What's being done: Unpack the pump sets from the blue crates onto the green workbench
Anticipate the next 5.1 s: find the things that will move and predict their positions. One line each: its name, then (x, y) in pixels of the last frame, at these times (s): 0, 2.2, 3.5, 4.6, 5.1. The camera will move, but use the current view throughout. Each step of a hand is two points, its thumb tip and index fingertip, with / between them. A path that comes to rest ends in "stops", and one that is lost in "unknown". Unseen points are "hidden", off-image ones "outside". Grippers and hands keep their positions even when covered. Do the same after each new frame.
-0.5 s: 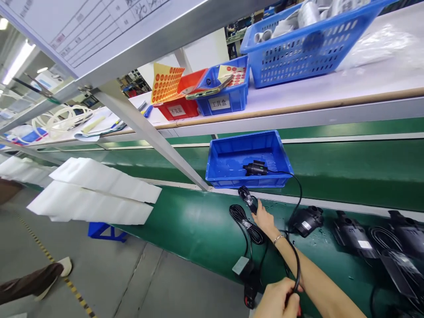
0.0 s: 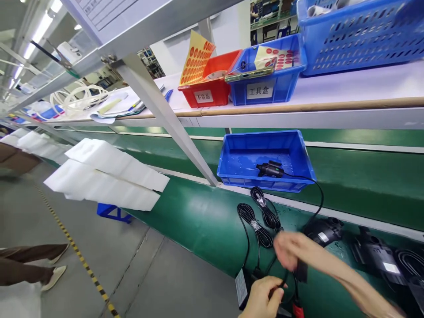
black pump: (271, 169) (271, 169) (271, 169) (272, 154) (286, 221)
coiled black power cord: (265, 208) (265, 208) (265, 208) (225, 223) (207, 223)
coiled black power cord: (255, 225) hidden (352, 263) (348, 261) (346, 260)
black power adapter: (243, 287) (381, 317) hidden hidden hidden
black power adapter: (301, 269) (278, 258) stops
left hand: (282, 290)/(287, 289) outside (315, 240)/(307, 235) (230, 230)/(228, 222) (203, 248)/(214, 233)

